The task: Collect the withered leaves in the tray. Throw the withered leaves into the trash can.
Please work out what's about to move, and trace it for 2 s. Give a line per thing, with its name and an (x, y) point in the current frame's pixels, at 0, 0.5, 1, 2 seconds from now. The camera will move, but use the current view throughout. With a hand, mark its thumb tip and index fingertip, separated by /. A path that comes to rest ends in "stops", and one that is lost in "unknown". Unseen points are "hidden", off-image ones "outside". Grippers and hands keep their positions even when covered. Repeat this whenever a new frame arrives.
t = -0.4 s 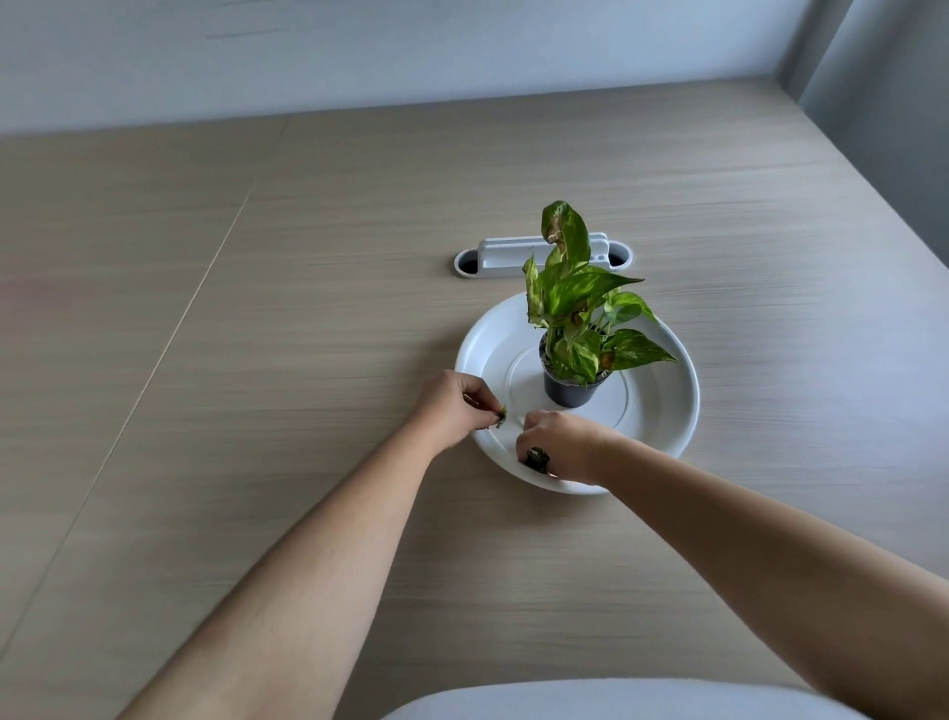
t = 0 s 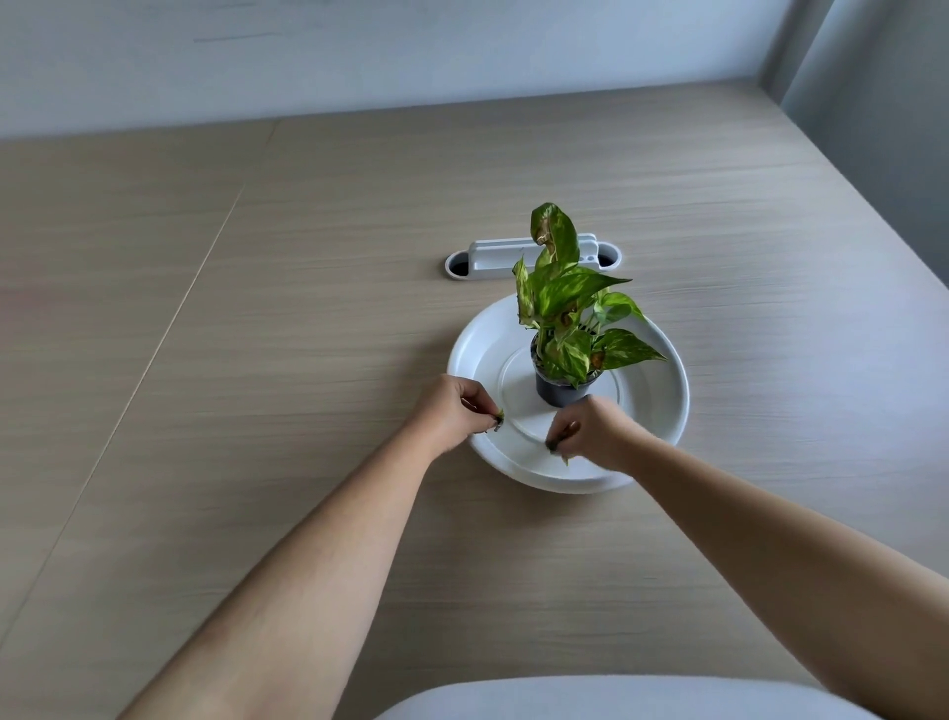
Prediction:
small bunch of withered leaves: (497, 422) (558, 440) outside outside
small bunch of withered leaves: (556, 447) (635, 431) outside outside
left hand: (492, 425)/(497, 419) (552, 442)/(557, 439) outside outside
right hand: (560, 449)/(549, 446) (639, 447)/(635, 433) outside outside

